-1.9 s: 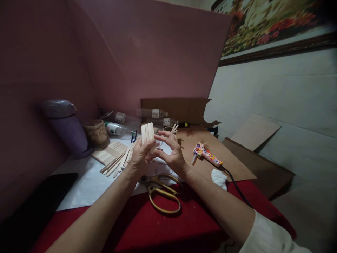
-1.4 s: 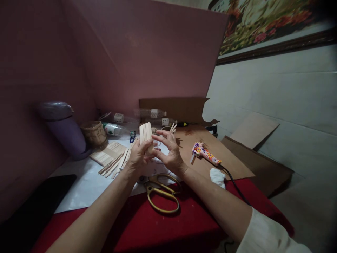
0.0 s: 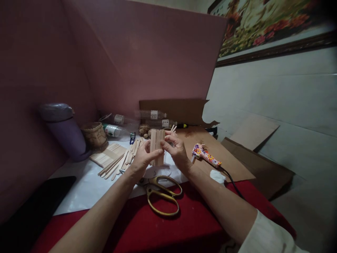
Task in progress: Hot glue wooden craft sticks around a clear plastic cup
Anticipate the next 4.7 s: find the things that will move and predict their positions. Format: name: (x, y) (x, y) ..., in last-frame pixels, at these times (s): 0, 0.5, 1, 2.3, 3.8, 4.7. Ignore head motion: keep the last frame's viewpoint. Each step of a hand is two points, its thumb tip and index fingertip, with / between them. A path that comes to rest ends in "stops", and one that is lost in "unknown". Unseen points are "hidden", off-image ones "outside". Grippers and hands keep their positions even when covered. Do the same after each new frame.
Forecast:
clear plastic cup with craft sticks glued on: (157, 147) (158, 147) (161, 147) (153, 143) (163, 149) (164, 149)
left hand: (164, 149)/(159, 140) (165, 150)/(158, 140) (165, 149)/(163, 142) (158, 144)/(154, 139) (168, 153)/(159, 137) (169, 153)/(160, 137)

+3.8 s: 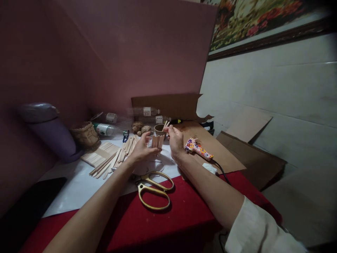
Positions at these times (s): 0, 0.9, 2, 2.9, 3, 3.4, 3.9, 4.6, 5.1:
clear plastic cup with craft sticks glued on: (156, 145) (156, 146) (157, 147) (158, 150) (158, 150) (158, 150) (160, 147) (164, 138) (164, 139)
left hand: (160, 149)/(151, 134) (161, 150)/(153, 134) (157, 142)/(164, 145) (158, 145)/(165, 148) (158, 145)/(165, 148) (159, 145)/(163, 147) (154, 136)/(164, 143) (166, 152)/(163, 141) (167, 159)/(164, 142)
right hand: (170, 122)/(163, 130) (169, 123)/(163, 130) (155, 131)/(158, 137) (156, 135)/(159, 138) (157, 134)/(159, 139) (158, 134)/(159, 139) (160, 133)/(162, 136) (165, 121)/(167, 130) (168, 118)/(168, 132)

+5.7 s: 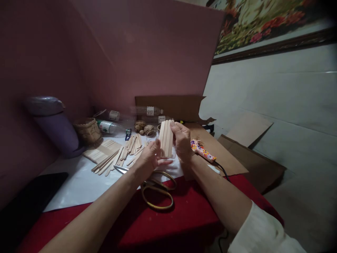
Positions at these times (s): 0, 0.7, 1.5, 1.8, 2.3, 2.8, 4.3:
clear plastic cup with craft sticks glued on: (167, 140) (163, 145) stops
left hand: (162, 138)/(166, 139) (169, 146)/(165, 146) (168, 147)/(159, 137) (167, 145)/(161, 138) (167, 145)/(162, 142) (168, 146)/(166, 147) (166, 142)/(166, 145)
right hand: (169, 121)/(173, 134) (167, 122)/(170, 136) (172, 124)/(160, 125) (169, 122)/(165, 130) (166, 123)/(167, 133) (167, 124)/(167, 134) (166, 122)/(164, 132)

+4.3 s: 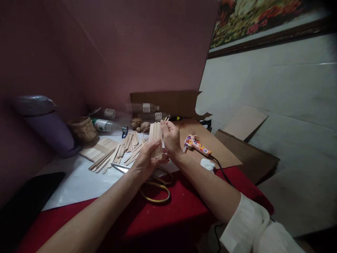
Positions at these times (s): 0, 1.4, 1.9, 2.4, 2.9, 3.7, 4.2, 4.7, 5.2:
clear plastic cup with craft sticks glued on: (156, 141) (156, 141) (154, 140) (153, 140) (152, 139) (150, 138) stops
left hand: (162, 139)/(162, 141) (162, 140)/(159, 138) (161, 139)/(156, 137) (160, 139)/(156, 137) (159, 138)/(154, 136) (157, 137)/(155, 135) (155, 136)/(151, 132) (155, 135)/(153, 132) (146, 132)/(139, 120)
right hand: (161, 118)/(160, 128) (160, 120)/(162, 125) (160, 120)/(162, 125) (160, 118)/(161, 126) (156, 124)/(159, 129) (155, 127)/(156, 134) (152, 129)/(154, 136) (151, 131)/(154, 135) (152, 134)/(155, 138)

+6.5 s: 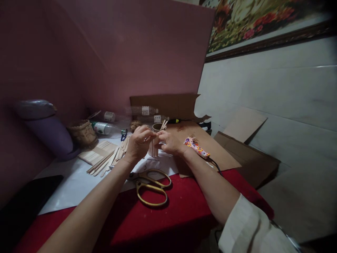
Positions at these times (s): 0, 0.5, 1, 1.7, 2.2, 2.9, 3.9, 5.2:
left hand: (156, 134)/(156, 138) (156, 135)/(156, 139) (155, 136)/(155, 140) (155, 135)/(155, 140) (153, 136)/(155, 134) (156, 136)/(159, 134) (135, 132)/(134, 127) (143, 138)/(145, 136)
right hand: (158, 147)/(156, 149) (158, 146)/(155, 148) (159, 146)/(154, 149) (157, 146)/(154, 148) (157, 142)/(156, 144) (157, 138)/(156, 143) (157, 145)/(153, 135) (159, 142)/(155, 145)

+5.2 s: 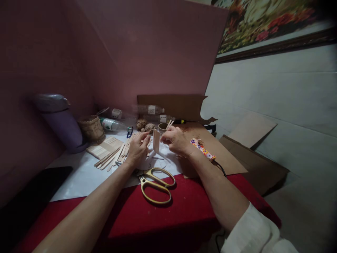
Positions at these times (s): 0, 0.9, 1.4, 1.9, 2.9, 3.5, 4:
clear plastic cup with craft sticks glued on: (155, 142) (153, 139) (154, 139) (144, 139) (149, 145) (145, 141) (137, 133)
left hand: (149, 136)/(151, 134) (152, 133)/(152, 132) (153, 133)/(163, 138) (146, 131)/(148, 131) (149, 133)/(154, 138) (150, 131)/(151, 137) unknown
right hand: (165, 141)/(161, 143) (162, 138)/(159, 140) (159, 132)/(156, 133) (152, 139)/(148, 136) (148, 144)/(144, 141) (149, 144)/(147, 144) (148, 143)/(149, 142)

